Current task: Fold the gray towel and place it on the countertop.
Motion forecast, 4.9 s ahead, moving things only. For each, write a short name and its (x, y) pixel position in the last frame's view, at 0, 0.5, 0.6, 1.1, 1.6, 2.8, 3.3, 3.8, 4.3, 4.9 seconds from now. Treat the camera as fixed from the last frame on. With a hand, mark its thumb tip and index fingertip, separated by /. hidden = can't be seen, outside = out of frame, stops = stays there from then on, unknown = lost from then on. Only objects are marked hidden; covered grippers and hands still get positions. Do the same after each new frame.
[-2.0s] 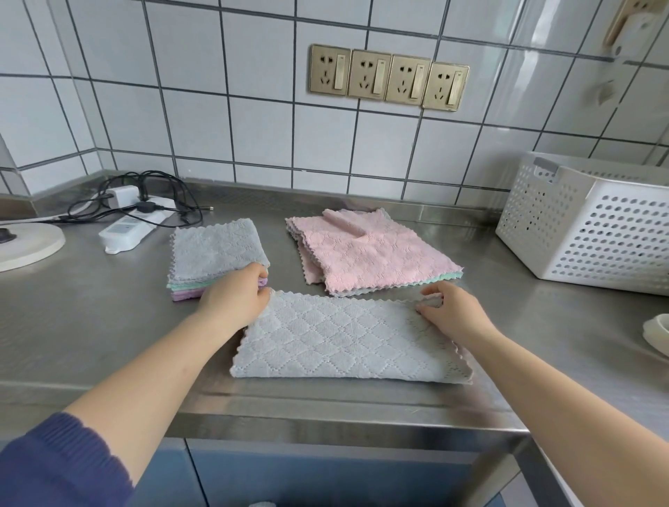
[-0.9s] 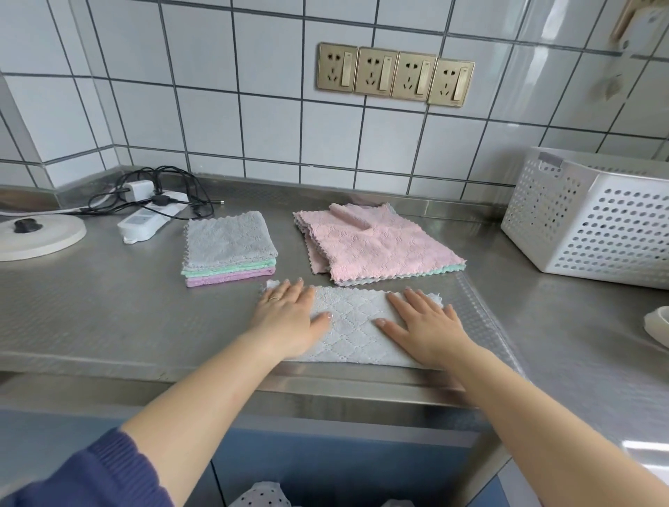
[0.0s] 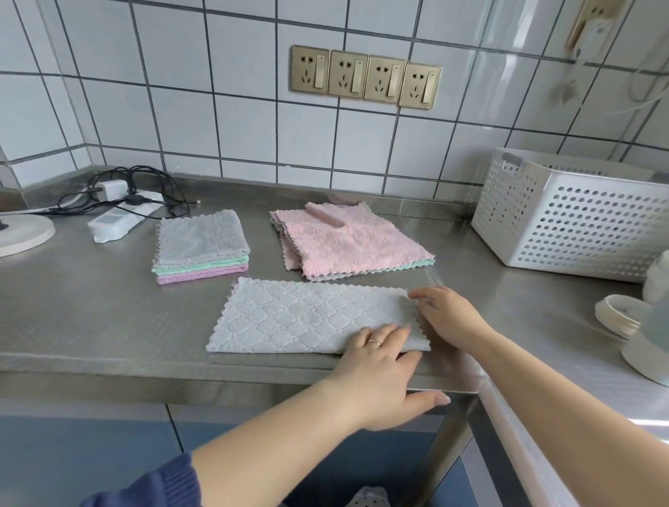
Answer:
gray towel with purple reverse side: (319, 317) (331, 307) (325, 306) (277, 306) (267, 321) (250, 317) (258, 319) (255, 304) (267, 329) (268, 316)
left hand: (449, 398)/(420, 345) (337, 293)/(348, 270) (317, 289)/(326, 267) (238, 288)/(236, 285) (222, 316)/(217, 314) (197, 331)/(210, 329) (216, 347)/(238, 318) (268, 342)/(294, 303) (263, 296)/(270, 257) (263, 306)/(260, 280)
right hand: (419, 300)/(407, 295) (414, 274)/(397, 281) (391, 271)/(382, 276) (315, 254)/(321, 256) (285, 276)/(292, 279) (274, 268)/(278, 267) (266, 269)/(274, 269) (311, 286)/(319, 300) (293, 287)/(297, 264) (276, 336)/(309, 299)

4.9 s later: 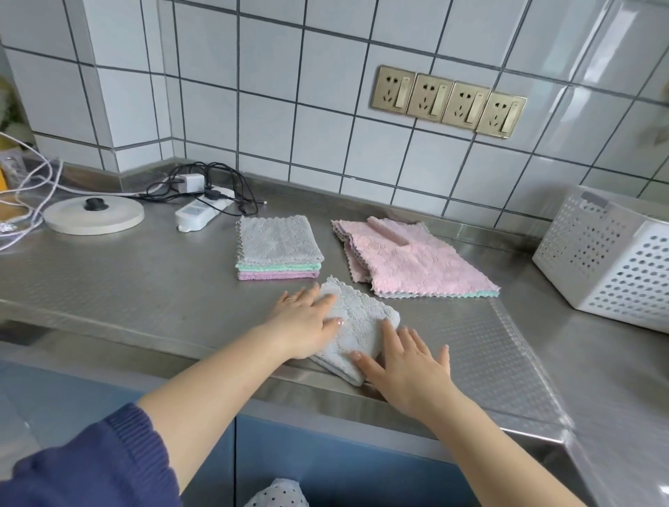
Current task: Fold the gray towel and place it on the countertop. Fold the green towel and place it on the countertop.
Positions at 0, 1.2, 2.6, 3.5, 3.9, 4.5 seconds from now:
gray towel with purple reverse side: (350, 327) (278, 221) (285, 234) stops
green towel with pink reverse side: (416, 259) (416, 259) (416, 259) (419, 250) (409, 249) (435, 276)
left hand: (339, 316)/(333, 288) (257, 222)/(259, 204) (300, 231)/(303, 230) (395, 268)/(391, 270) (386, 271)/(394, 273) (367, 250)/(379, 247)
right hand: (355, 349)/(383, 315) (304, 220)/(294, 209) (342, 235)/(342, 226) (438, 282)/(442, 282) (467, 285)/(447, 277) (504, 289)/(501, 284)

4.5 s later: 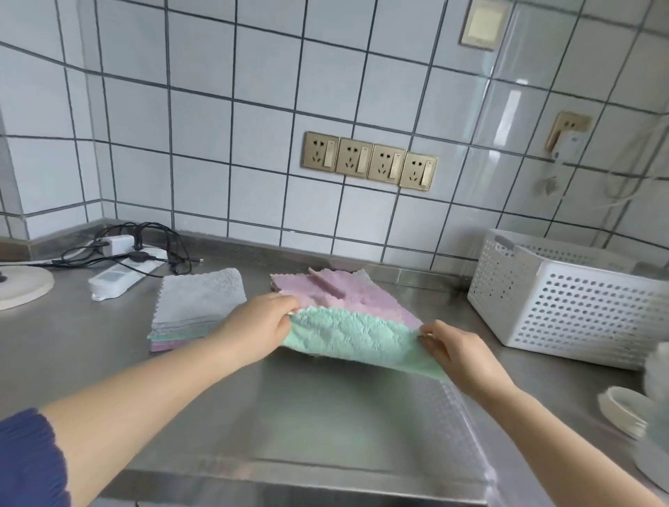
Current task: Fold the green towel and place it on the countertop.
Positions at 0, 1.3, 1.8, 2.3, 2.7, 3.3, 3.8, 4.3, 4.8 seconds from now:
green towel with pink reverse side: (355, 332) (322, 408) (321, 407) (321, 404) (318, 412) (314, 421) (316, 421) (321, 419) (279, 414)
left hand: (284, 311)/(299, 307) (226, 374)/(229, 354) (227, 373)/(227, 344) (301, 402)/(306, 369) (294, 415)/(290, 373) outside/(424, 458) outside/(426, 437) (341, 413)/(370, 398) (220, 406)/(235, 391)
right hand: (422, 340)/(420, 335) (384, 370)/(394, 371) (387, 368)/(393, 370) (303, 414)/(304, 385) (340, 420)/(354, 379) (430, 392)/(430, 373) (462, 416)/(452, 389) (402, 387)/(403, 384) (310, 352)/(315, 354)

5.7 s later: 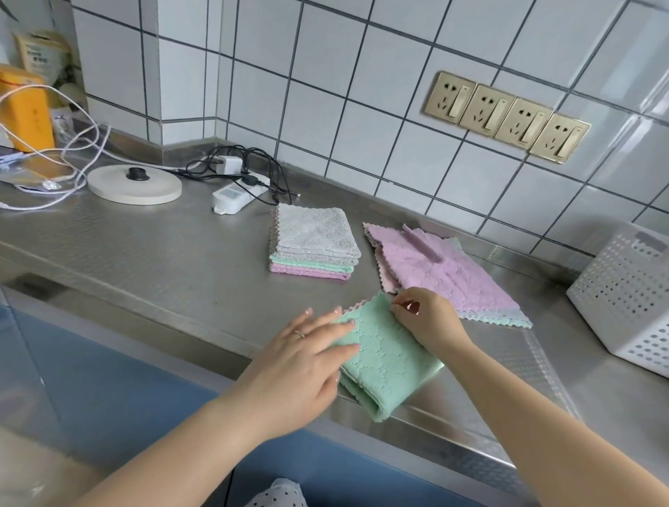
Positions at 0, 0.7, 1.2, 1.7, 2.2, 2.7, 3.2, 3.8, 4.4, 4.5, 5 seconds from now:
green towel with pink reverse side: (385, 355) (375, 354) (369, 350) (386, 354) (377, 353) (379, 355) (384, 346) (353, 225) (316, 220) stops
left hand: (334, 371)/(353, 353) (329, 324)/(333, 311) (316, 314)/(324, 308) (381, 336)/(384, 318) (385, 385)/(373, 323) (385, 386)/(374, 321) (367, 335)/(362, 302) (326, 227)/(324, 193) (291, 216)/(292, 199) (294, 215)/(292, 198) (294, 239)/(294, 219)
right hand: (395, 306)/(392, 302) (394, 299)/(392, 297) (389, 298)/(390, 297) (404, 309)/(391, 293) (397, 352)/(408, 324) (388, 368)/(399, 333) (395, 350)/(440, 311) (384, 234)/(382, 210) (348, 224)/(341, 209) (349, 225)/(341, 212) (348, 244)/(343, 235)

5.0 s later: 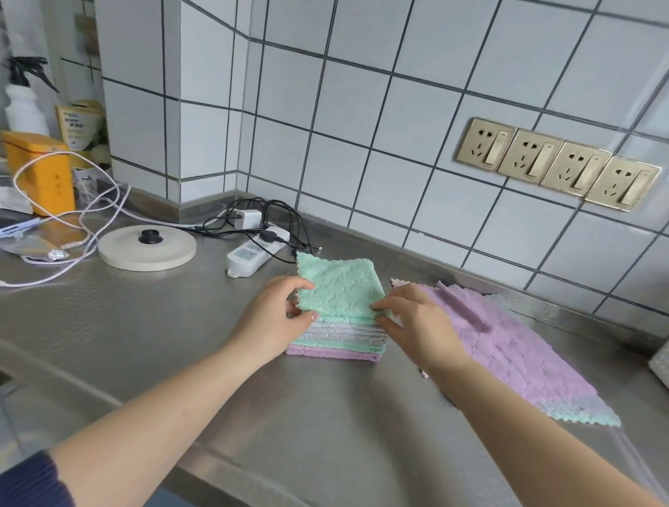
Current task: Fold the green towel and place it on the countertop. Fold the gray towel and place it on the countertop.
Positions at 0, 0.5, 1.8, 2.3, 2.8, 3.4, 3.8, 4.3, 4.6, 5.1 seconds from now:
gray towel with purple reverse side: (502, 345) (502, 345) (502, 345) (507, 348) (495, 341) (564, 348) outside outside (508, 488) (490, 460)
left hand: (313, 315)/(314, 291) (300, 315)/(321, 307) (423, 324)/(432, 318) (485, 388)/(476, 378) (454, 357)/(472, 359) (491, 312)/(501, 307) (437, 482)/(421, 490) (409, 434)/(411, 435) (401, 394)/(392, 377) (387, 369)/(382, 346)
right hand: (378, 317)/(371, 306) (395, 318)/(387, 308) (459, 346)/(449, 343) (538, 397)/(524, 391) (569, 398)/(538, 384) (650, 362)/(651, 357) outside outside (567, 456)/(619, 482) (559, 434)/(580, 456)

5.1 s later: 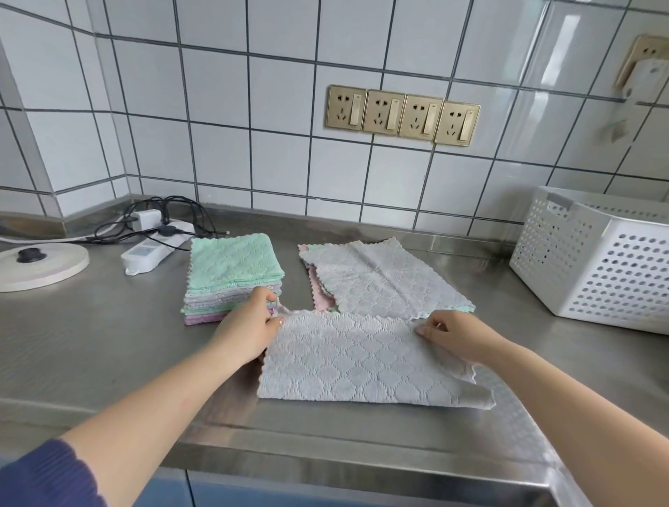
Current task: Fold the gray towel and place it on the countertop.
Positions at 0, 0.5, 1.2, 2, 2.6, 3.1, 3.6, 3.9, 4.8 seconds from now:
gray towel with purple reverse side: (366, 359) (368, 358) (381, 365) (377, 360) (364, 359) (363, 359) (365, 353) (371, 356) (342, 387)
left hand: (279, 314)/(274, 297) (298, 314)/(288, 284) (345, 353)/(343, 321) (338, 346)/(335, 319) (275, 314)/(287, 308) (272, 315)/(286, 309) (265, 317)/(281, 312) (312, 338)/(319, 331) (229, 431)/(259, 420)
right hand: (418, 326)/(435, 337) (417, 313)/(419, 307) (435, 338)/(436, 334) (438, 322)/(444, 330) (432, 325)/(433, 333) (430, 321)/(430, 332) (441, 317)/(448, 336) (441, 322)/(444, 307) (404, 468)/(382, 448)

